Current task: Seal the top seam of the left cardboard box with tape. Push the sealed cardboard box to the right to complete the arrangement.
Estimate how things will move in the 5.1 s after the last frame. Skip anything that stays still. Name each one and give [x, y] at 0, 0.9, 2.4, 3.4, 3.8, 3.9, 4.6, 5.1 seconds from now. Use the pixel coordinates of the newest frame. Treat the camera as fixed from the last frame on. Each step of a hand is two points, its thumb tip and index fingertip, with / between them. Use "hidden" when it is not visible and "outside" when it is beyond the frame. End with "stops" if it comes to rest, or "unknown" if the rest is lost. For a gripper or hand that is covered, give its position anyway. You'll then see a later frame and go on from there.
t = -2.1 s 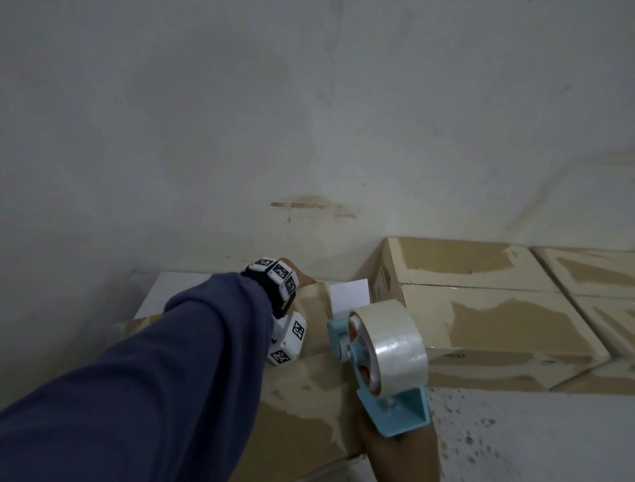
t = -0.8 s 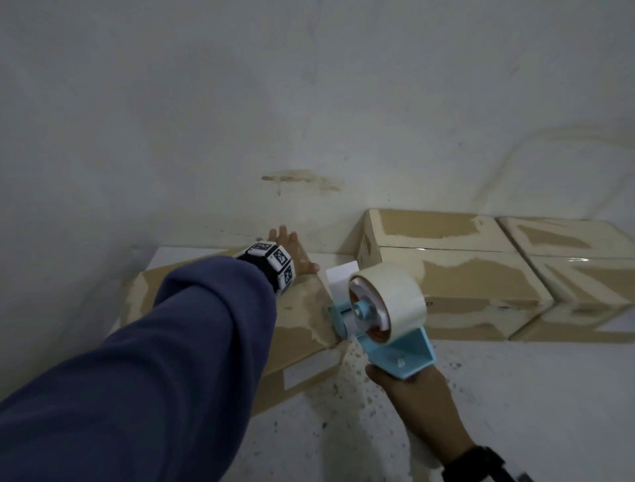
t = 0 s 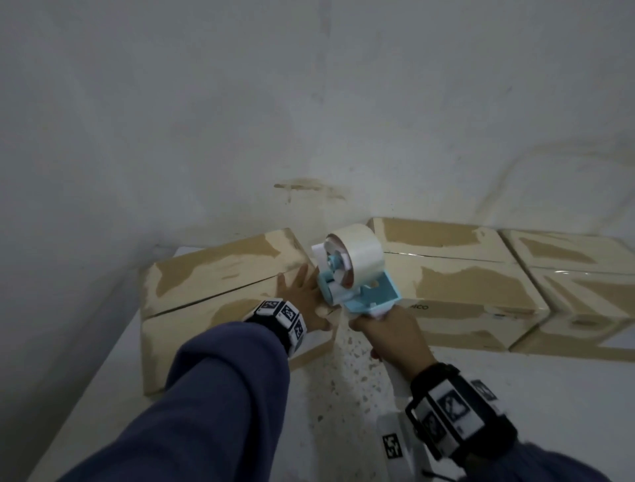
blue tape dispenser with clear tape roll: [354, 271] [398, 329] [378, 327] [384, 338] [391, 353] [385, 377] [382, 394] [382, 394]
cardboard box with white label: [226, 296] [227, 304] [231, 304] [231, 302] [234, 300] [235, 299] [270, 307] [277, 311]
left hand: [334, 328]/[334, 277] [342, 312]/[331, 277] [338, 311]/[332, 275] [341, 307]/[331, 273] [348, 313]/[328, 268] [348, 316]/[326, 268] [372, 349]/[355, 285] [252, 311]/[227, 283]
right hand: [355, 325]/[357, 320] [390, 390]/[394, 385] [383, 373]/[387, 372] [391, 396]/[389, 386] [403, 396]/[403, 386] [408, 405]/[402, 387] [426, 388]/[410, 367] [347, 306]/[343, 287]

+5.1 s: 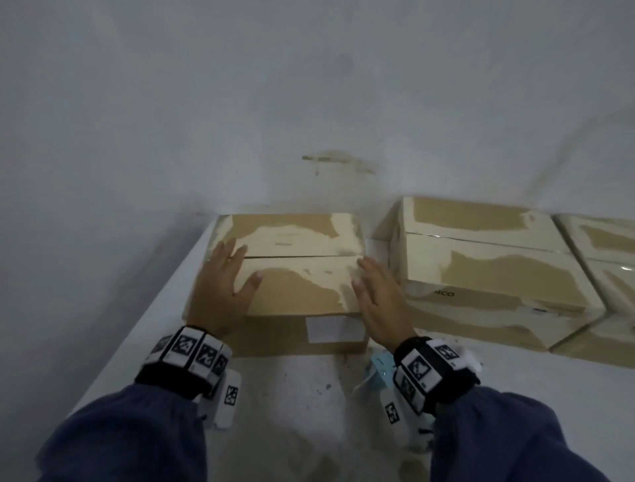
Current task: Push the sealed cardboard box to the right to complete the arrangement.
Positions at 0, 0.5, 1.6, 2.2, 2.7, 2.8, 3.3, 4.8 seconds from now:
left hand: [259, 274]/[243, 248] [220, 283]/[198, 256] [231, 234]/[229, 228] [234, 216]/[245, 198] [237, 223]/[234, 223] [237, 232]/[235, 230] [229, 230]/[237, 222] [191, 286]/[201, 284]
right hand: [356, 280]/[356, 262] [344, 281]/[362, 263] [359, 245]/[362, 242] [369, 234]/[361, 228] [364, 238]/[365, 238] [360, 247]/[362, 245] [355, 246]/[359, 249] [341, 316]/[358, 309]

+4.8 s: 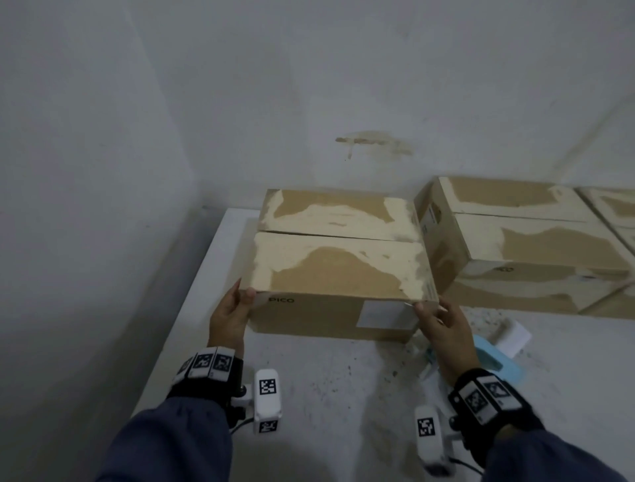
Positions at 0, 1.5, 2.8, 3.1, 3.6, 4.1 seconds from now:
left hand: [250, 288]/[250, 285] [248, 274]/[247, 289] [259, 273]/[254, 263] [272, 261]/[257, 242] [335, 253]/[316, 220] [307, 258]/[280, 227]
right hand: [418, 304]/[423, 295] [433, 291]/[430, 320] [434, 282]/[427, 292] [425, 273]/[421, 251] [335, 259]/[344, 229] [374, 263]/[391, 235]

